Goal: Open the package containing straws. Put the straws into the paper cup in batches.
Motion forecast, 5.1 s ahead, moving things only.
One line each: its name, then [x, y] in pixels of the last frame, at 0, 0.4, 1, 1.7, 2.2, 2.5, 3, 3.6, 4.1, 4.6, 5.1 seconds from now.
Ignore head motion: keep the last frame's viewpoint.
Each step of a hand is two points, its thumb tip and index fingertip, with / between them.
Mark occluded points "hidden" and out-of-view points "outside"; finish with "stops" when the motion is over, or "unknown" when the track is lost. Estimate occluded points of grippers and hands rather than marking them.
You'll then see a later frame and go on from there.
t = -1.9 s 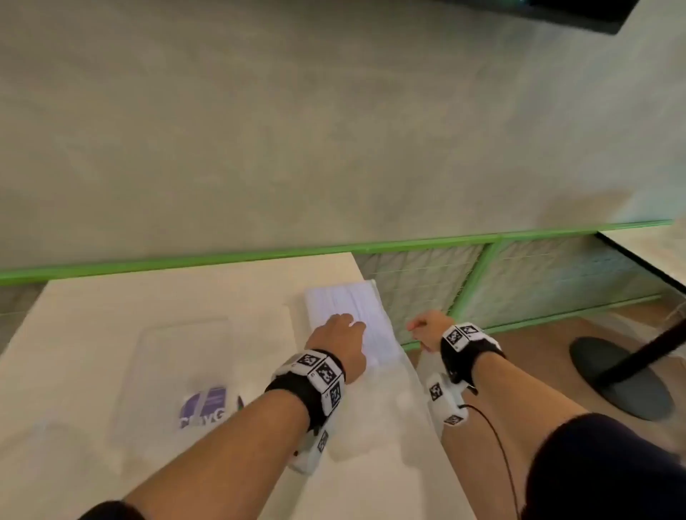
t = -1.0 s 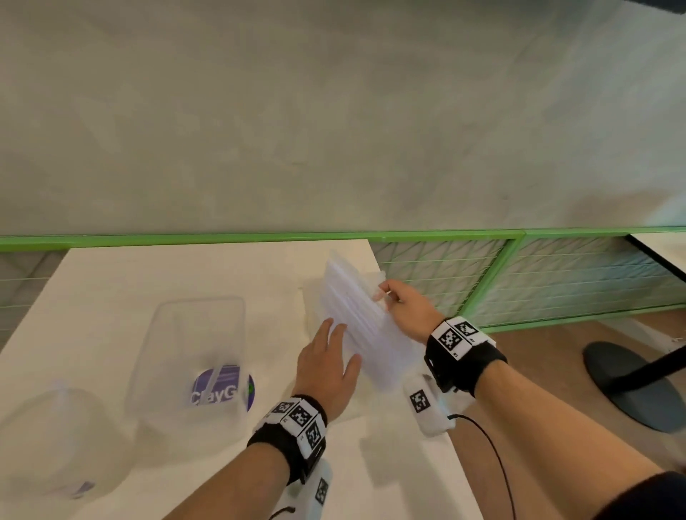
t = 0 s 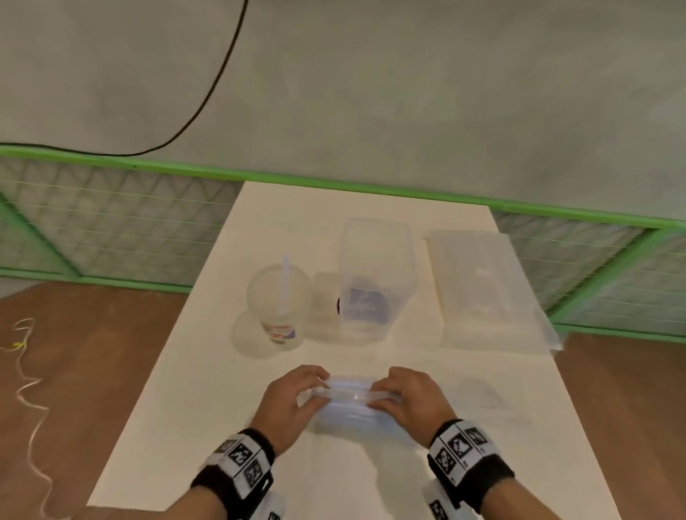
clear plastic bag of straws: [354, 407] [383, 406] [388, 410] [355, 401] [349, 394] [350, 394] [355, 390] [365, 389] [374, 382] [373, 382] [377, 391]
left hand: [329, 397]/[330, 397] [335, 404]/[333, 393] [314, 394]/[319, 399] [276, 365]/[281, 365] [281, 355]/[280, 357] [309, 364]/[297, 359] [282, 385]/[311, 342] [306, 382]/[325, 338] [315, 384]/[329, 324] [300, 376]/[324, 338] [299, 389]/[328, 330]
right hand: [366, 398]/[368, 391] [367, 401]/[369, 392] [347, 401]/[347, 373] [432, 375]/[434, 376] [456, 382]/[454, 380] [429, 398]/[434, 383] [468, 393]/[433, 349] [430, 394]/[414, 343] [447, 394]/[426, 334] [462, 389]/[424, 370] [465, 404]/[439, 350]

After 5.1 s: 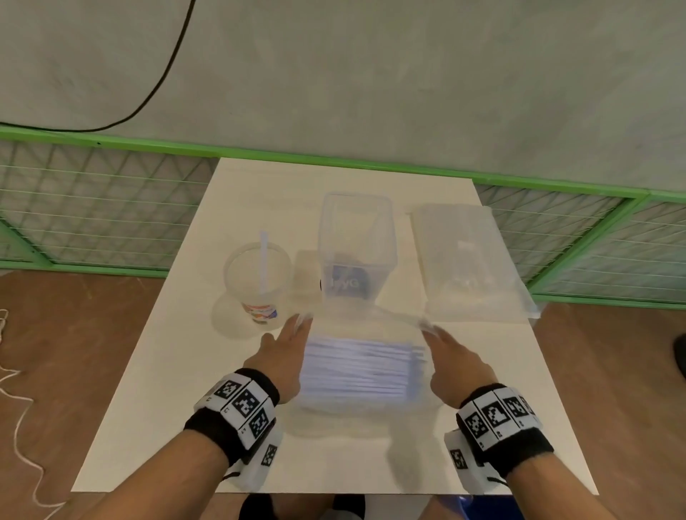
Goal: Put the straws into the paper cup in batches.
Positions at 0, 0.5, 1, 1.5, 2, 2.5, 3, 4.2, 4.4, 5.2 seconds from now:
clear plastic bag of straws: [359, 366] [354, 364] [354, 352] [357, 359] [340, 360] [353, 367] [353, 369] [335, 372] stops
bundle of white wrapped straws: hidden hidden hidden hidden hidden hidden hidden [379, 366] [388, 354] [391, 275]
left hand: [282, 368]/[309, 309] [289, 378]/[311, 304] [283, 371]/[303, 305] [284, 368]/[304, 299] [287, 372]/[306, 313] [285, 389]/[300, 322] [287, 391]/[300, 322] [275, 391]/[289, 321] stops
right hand: [445, 374]/[420, 323] [439, 365]/[413, 318] [437, 378]/[412, 327] [437, 368]/[415, 318] [392, 395]/[364, 360] [334, 425]/[322, 387] [345, 438]/[339, 419] [357, 352]/[360, 363] [366, 344]/[373, 358] [366, 258]/[369, 265]

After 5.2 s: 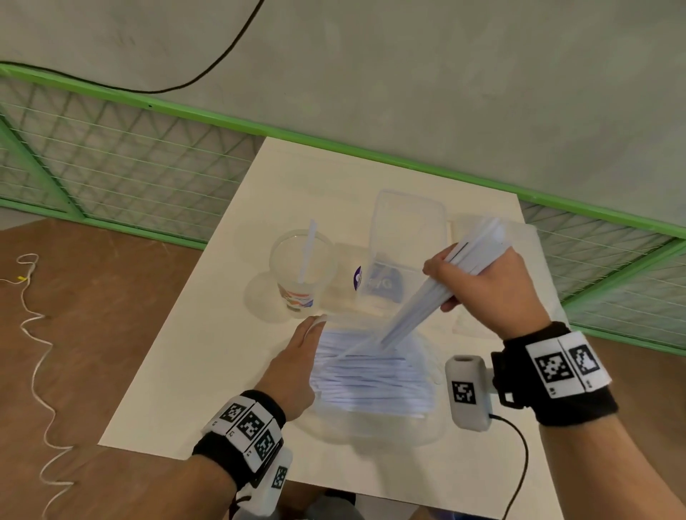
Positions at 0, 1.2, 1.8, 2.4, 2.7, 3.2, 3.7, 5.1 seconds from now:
bundle of white wrapped straws: [442, 284] [303, 252] stops
single white wrapped straw: hidden [346, 331] [355, 181] hidden hidden hidden hidden hidden
right hand: [430, 265]/[433, 273] [339, 191]/[362, 166] [389, 117]/[386, 102] [357, 283]/[332, 278] [372, 422]/[354, 384] [375, 443]/[368, 421] [372, 441]/[370, 429] [381, 398]/[392, 409]

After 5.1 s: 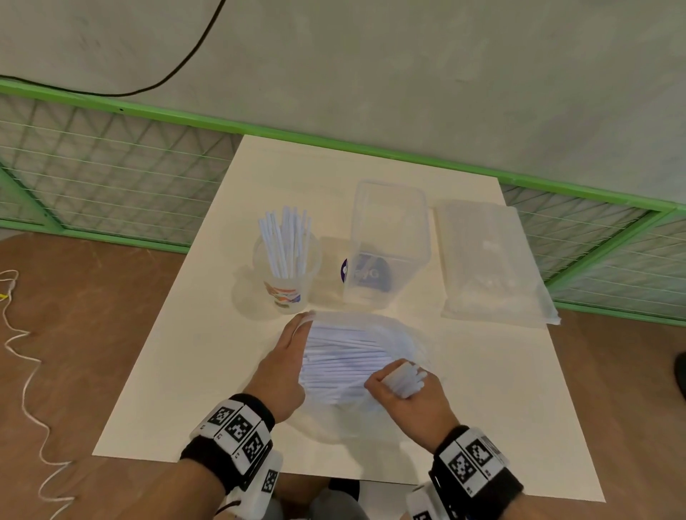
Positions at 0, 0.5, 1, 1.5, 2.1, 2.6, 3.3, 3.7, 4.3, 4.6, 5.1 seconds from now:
bundle of white wrapped straws: [399, 383] [404, 219] [285, 244] [275, 244] hidden hidden hidden hidden hidden hidden hidden
bundle of white wrapped straws: hidden hidden hidden hidden hidden hidden [361, 399] [362, 399] [362, 401] [360, 393] [391, 378]
right hand: [372, 385]/[383, 394] [373, 213]/[377, 223] [268, 226]/[293, 205] [327, 253]/[300, 249] [371, 432]/[360, 409] [365, 439]/[353, 414] [359, 426]/[349, 411] [351, 397]/[340, 386] [360, 437]/[352, 421] [342, 398]/[340, 375] [359, 377]/[371, 392]

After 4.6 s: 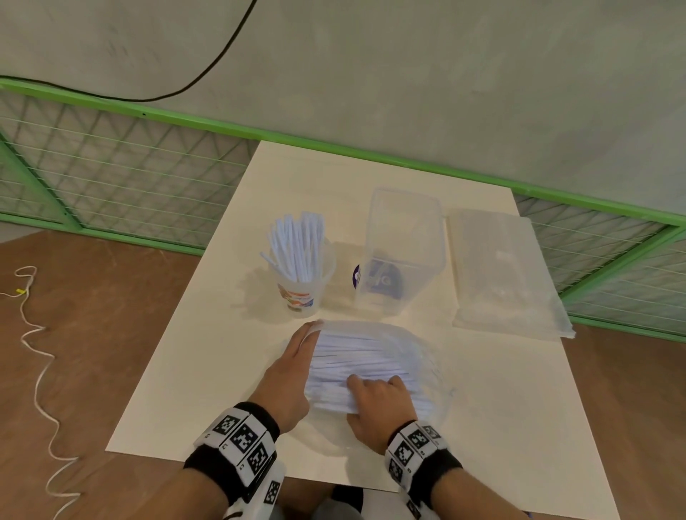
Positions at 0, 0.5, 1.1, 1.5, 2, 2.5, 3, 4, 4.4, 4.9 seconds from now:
clear plastic bag of straws: [372, 372] [365, 370] [364, 372] [358, 369] [344, 366] [349, 368] [351, 367] [340, 363] [350, 366] [349, 365]
bundle of white wrapped straws: [371, 400] [403, 386] [426, 227] [320, 217] [304, 245] hidden hidden hidden hidden hidden
left hand: [300, 388]/[322, 320] [299, 388]/[325, 321] [303, 389]/[324, 319] [298, 386]/[319, 320] [293, 384]/[311, 317] [287, 385]/[309, 314] [286, 384]/[308, 314] stops
right hand: [352, 404]/[351, 381] [372, 383]/[383, 399] [398, 225]/[399, 229] [290, 216]/[315, 207] [282, 281]/[334, 213] [259, 262]/[285, 198] [276, 244]/[272, 235] [303, 251]/[335, 212] [274, 241]/[315, 190] [286, 222]/[279, 213]

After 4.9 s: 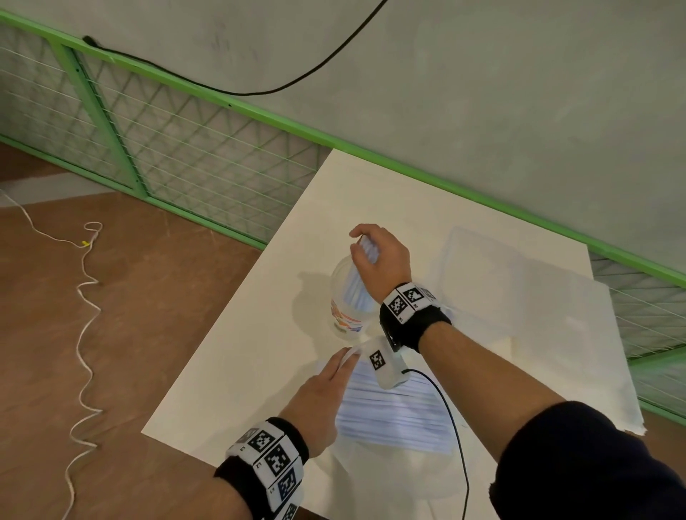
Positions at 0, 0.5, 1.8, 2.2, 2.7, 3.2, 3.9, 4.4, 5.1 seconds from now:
clear plastic bag of straws: [396, 412] [396, 410] [409, 421] [406, 420] [406, 421] [406, 419] [401, 417] [400, 416] [390, 410]
bundle of white wrapped straws: hidden hidden hidden hidden [391, 452] [399, 441] [459, 381] [401, 255] [362, 271]
left hand: [324, 409]/[359, 342] [326, 409]/[359, 345] [339, 430]/[382, 360] [332, 431]/[372, 359] [331, 429]/[369, 359] [329, 422]/[367, 354] [330, 419]/[369, 352] [333, 419]/[369, 351] [324, 416]/[362, 346]
right hand: [357, 246]/[351, 236] [375, 229]/[369, 233] [383, 468]/[379, 451] [382, 477]/[376, 459] [381, 459]/[375, 445] [377, 442]/[377, 430] [435, 373]/[437, 381] [380, 248]/[393, 245] [386, 396]/[364, 389]

